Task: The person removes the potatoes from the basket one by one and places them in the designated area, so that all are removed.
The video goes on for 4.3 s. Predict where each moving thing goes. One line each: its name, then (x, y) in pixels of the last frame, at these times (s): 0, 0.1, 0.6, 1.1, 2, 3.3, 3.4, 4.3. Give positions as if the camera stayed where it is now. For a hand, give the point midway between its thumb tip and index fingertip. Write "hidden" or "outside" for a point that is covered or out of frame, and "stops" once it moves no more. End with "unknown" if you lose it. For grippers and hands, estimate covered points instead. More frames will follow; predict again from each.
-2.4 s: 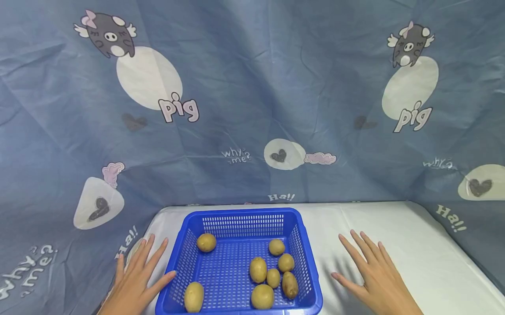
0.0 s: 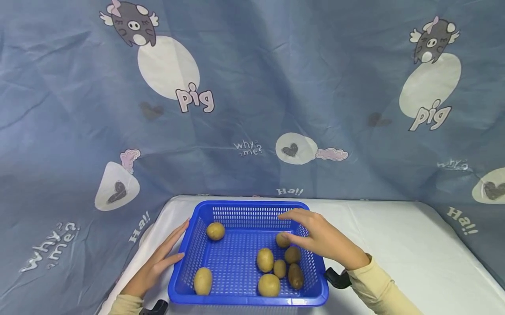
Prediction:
right hand: (275, 227) (271, 226) (249, 225) (232, 228) (216, 227) (209, 226) (209, 227) (207, 234)

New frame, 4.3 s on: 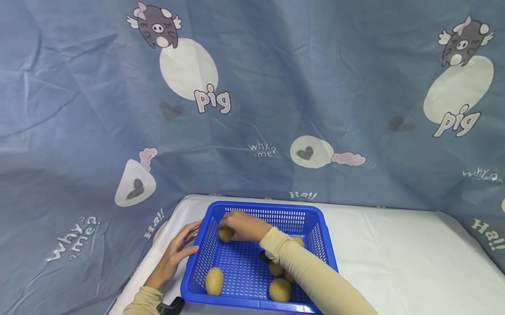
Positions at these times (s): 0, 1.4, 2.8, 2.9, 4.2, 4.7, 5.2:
round yellow-brown potato: (226, 233) (228, 232) (241, 206) (243, 204) (274, 199) (285, 205) (300, 214)
right hand: (219, 235) (221, 234) (234, 207) (237, 205) (269, 198) (280, 205) (296, 213)

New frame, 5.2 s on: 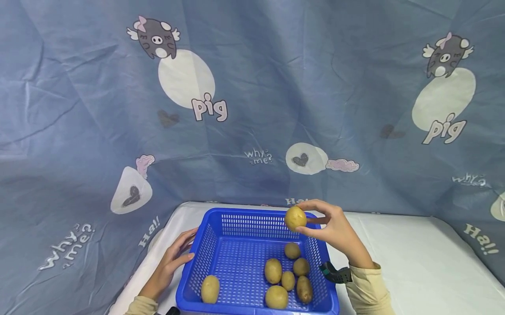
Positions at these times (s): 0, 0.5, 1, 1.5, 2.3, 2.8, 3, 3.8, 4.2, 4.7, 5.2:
round yellow-brown potato: (296, 219) (308, 230) (319, 235) (333, 239) (340, 248) (338, 250) stops
right hand: (292, 218) (305, 228) (315, 235) (329, 237) (335, 246) (332, 247) stops

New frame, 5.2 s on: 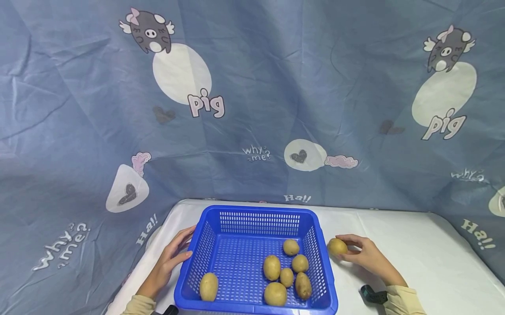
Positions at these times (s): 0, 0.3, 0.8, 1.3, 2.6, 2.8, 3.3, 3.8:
right hand: (331, 246) (331, 246) (335, 244) (340, 237) (296, 221) (285, 222) (255, 235) (234, 248)

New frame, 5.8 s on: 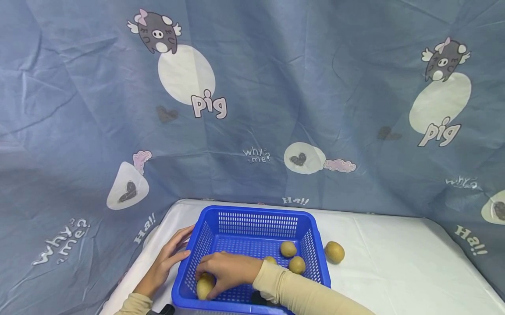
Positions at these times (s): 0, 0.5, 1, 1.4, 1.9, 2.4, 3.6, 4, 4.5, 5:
oval pale yellow potato: (205, 286) (205, 285) (206, 285) (207, 276) (210, 261) (217, 243) (254, 217) (271, 215) (294, 216) (311, 222)
right hand: (197, 291) (196, 292) (198, 291) (198, 280) (201, 263) (209, 246) (247, 217) (265, 214) (290, 214) (308, 221)

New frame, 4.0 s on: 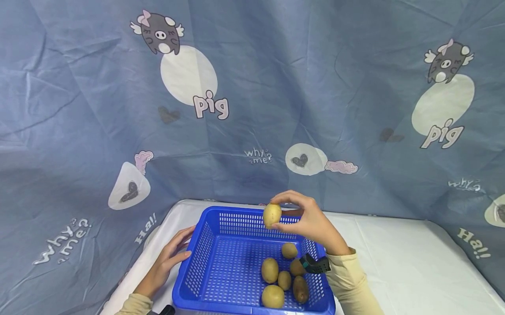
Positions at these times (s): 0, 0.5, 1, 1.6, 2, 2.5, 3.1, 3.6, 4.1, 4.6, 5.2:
oval pale yellow potato: (272, 216) (296, 217) (313, 223) (334, 236) (344, 240) (355, 248) (358, 254) stops
right hand: (266, 215) (292, 215) (309, 222) (330, 234) (340, 237) (349, 244) (352, 250) stops

